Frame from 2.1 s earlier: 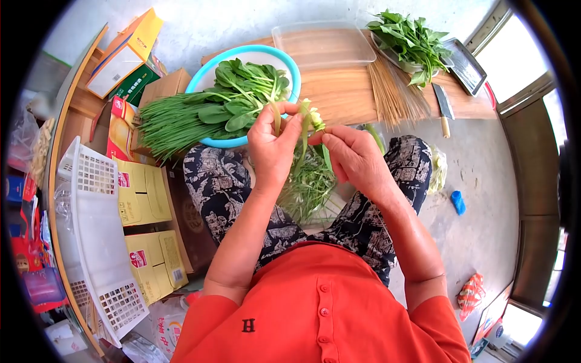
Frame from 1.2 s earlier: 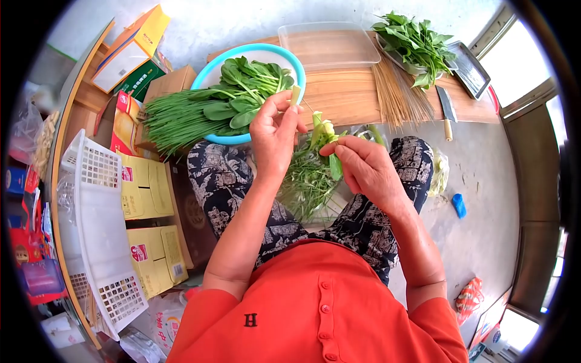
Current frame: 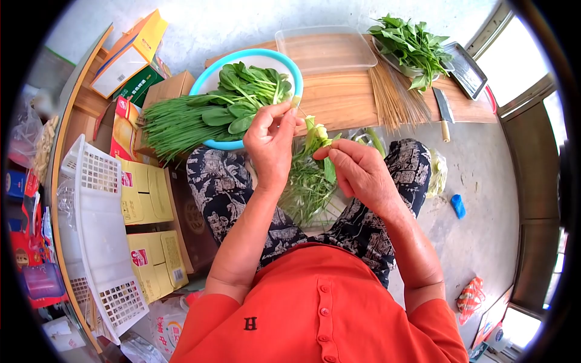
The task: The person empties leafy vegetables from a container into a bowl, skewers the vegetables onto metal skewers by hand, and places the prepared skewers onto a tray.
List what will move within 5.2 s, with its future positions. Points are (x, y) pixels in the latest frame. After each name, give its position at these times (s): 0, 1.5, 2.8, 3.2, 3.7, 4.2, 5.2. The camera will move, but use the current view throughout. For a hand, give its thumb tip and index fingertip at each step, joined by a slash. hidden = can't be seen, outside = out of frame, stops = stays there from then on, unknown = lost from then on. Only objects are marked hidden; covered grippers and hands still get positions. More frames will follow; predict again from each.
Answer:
metal skewer threaded with leafy greens: (320, 140) (327, 134) (360, 126) (359, 125) (357, 124) (356, 124) (350, 130)
single leafy green stalk: (294, 111) (312, 126) hidden hidden hidden hidden hidden
handful of bok choy stalks: hidden hidden hidden (271, 56) (278, 102) (279, 76) (242, 65)
left hand: (294, 112)/(292, 106) (320, 128)/(327, 124) (271, 96)/(284, 97) (271, 59)/(272, 60) (279, 105)/(280, 104) (281, 79)/(277, 73) (248, 54)/(248, 54)
right hand: (333, 154)/(321, 161) (348, 141)/(335, 157) (372, 129)/(361, 135) (371, 127)/(359, 133) unknown

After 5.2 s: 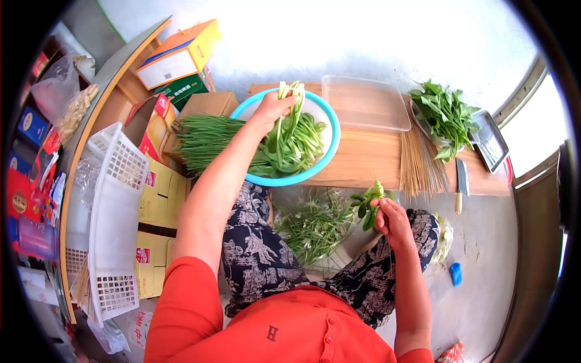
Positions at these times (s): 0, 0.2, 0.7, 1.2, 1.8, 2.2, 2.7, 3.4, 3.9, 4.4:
metal skewer threaded with leafy greens: (374, 196) (372, 197) (371, 199) (377, 185) (349, 185) (347, 183) (347, 185) (365, 160) (379, 166) (374, 165)
handful of bok choy stalks: (290, 109) (279, 110) (272, 129) (293, 139) (314, 152) (310, 151) (314, 150) (345, 173) (326, 165) (337, 175)
left hand: (299, 100)/(299, 99) (287, 96)/(287, 98) (276, 106)/(278, 110) (310, 121)/(310, 116) (328, 142)/(328, 136) (326, 141)/(325, 135) (330, 147)/(327, 141) (359, 182)/(351, 169) (348, 180)/(346, 170) (355, 181)/(355, 168)
right hand: (384, 200)/(373, 205) (382, 201)/(371, 206) (381, 202)/(370, 207) (385, 196)/(370, 199) (361, 200)/(348, 202) (359, 199)/(345, 201) (358, 198)/(343, 200) (354, 179)/(356, 178) (369, 177)/(372, 182) (371, 179)/(366, 182)

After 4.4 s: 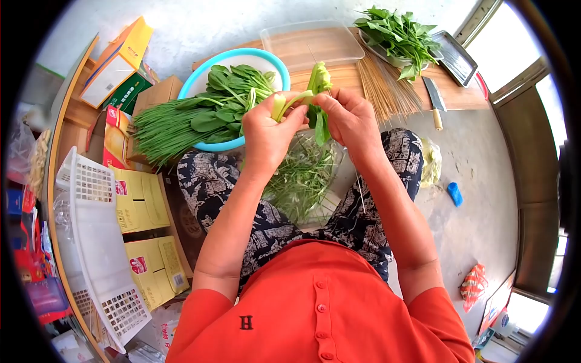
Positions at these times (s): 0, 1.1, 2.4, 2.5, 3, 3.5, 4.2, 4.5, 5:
metal skewer threaded with leafy greens: (320, 84) (300, 130) hidden hidden (303, 120) (326, 86) (332, 88) (325, 90) (305, 134)
handful of bok choy stalks: (283, 107) (246, 103) (247, 100) (247, 99) (259, 104) (299, 118) (258, 108) (287, 120) (264, 107)
left hand: (305, 108)/(301, 95) (270, 91)/(267, 87) (272, 88)/(269, 86) (272, 87)/(270, 86) (286, 99)/(283, 94) (316, 122)/(310, 113) (275, 96)/(282, 92) (317, 117)/(313, 104) (264, 93)/(277, 91)
right hand: (321, 99)/(317, 105) (318, 145)/(304, 151) unknown

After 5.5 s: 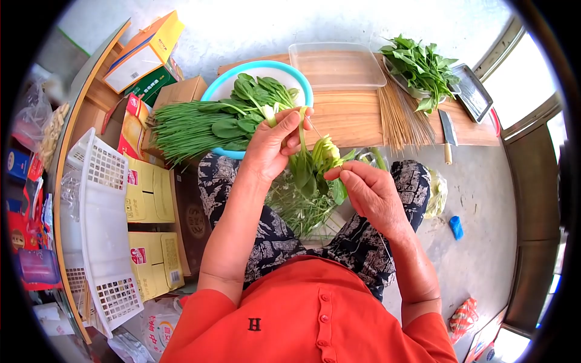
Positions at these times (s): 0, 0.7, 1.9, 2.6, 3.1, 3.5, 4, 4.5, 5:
metal skewer threaded with leafy greens: hidden hidden (344, 137) (328, 153) (326, 153) (325, 149) (344, 153) (341, 158) (342, 160)
handful of bok choy stalks: (292, 125) (289, 129) (296, 125) (302, 118) (302, 118) (310, 123) (328, 137) hidden hidden
left hand: (296, 113)/(307, 112) (302, 123)/(311, 122) (302, 117)/(299, 113) (304, 111)/(300, 107) (304, 113)/(300, 110) (308, 119)/(307, 113) (337, 146)/(347, 128) (345, 158)/(345, 147) (324, 139)/(337, 134)

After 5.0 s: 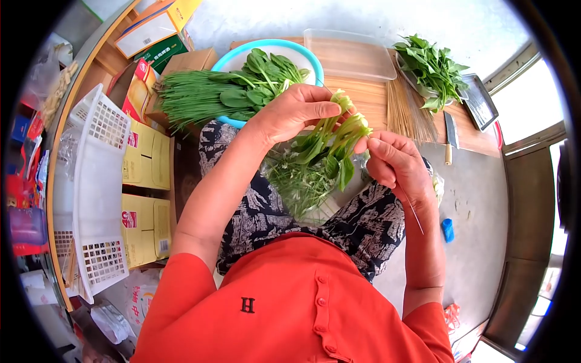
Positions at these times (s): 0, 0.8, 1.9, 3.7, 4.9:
metal skewer threaded with leafy greens: (352, 130) (347, 128) (347, 136) (353, 139) (332, 129)
small bok choy sprig: hidden hidden (286, 92) (281, 95) (300, 97)
left hand: (338, 106)/(349, 106) (350, 133)/(356, 123) (337, 115)/(347, 118) (264, 76)/(270, 77) (298, 89)/(295, 81)
right hand: (374, 140)/(358, 150) (369, 139)/(354, 150) (367, 144)/(355, 155) (369, 145)/(359, 152) (349, 141)/(336, 150)

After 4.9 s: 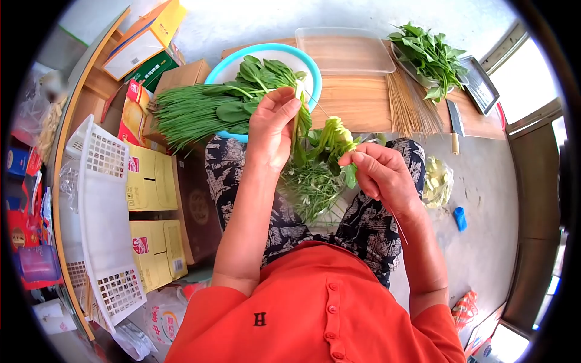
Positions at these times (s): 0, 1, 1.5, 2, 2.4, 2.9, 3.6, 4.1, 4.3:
metal skewer threaded with leafy greens: (338, 142) (338, 146) (338, 148) (340, 149) (342, 151) (344, 140) (370, 135) stops
small bok choy sprig: (300, 111) (300, 103) (301, 101) (304, 104) (308, 109) (319, 130) hidden hidden hidden
small bok choy stalk: hidden hidden hidden hidden hidden hidden (290, 83) (289, 79) (274, 58)
left hand: (297, 100)/(292, 91) (298, 101)/(290, 94) (301, 104)/(292, 95) (302, 107)/(296, 97) (307, 111)/(300, 101) (291, 99)/(288, 89) (289, 85)/(293, 81) (286, 84)/(292, 79) (279, 61)/(281, 57)

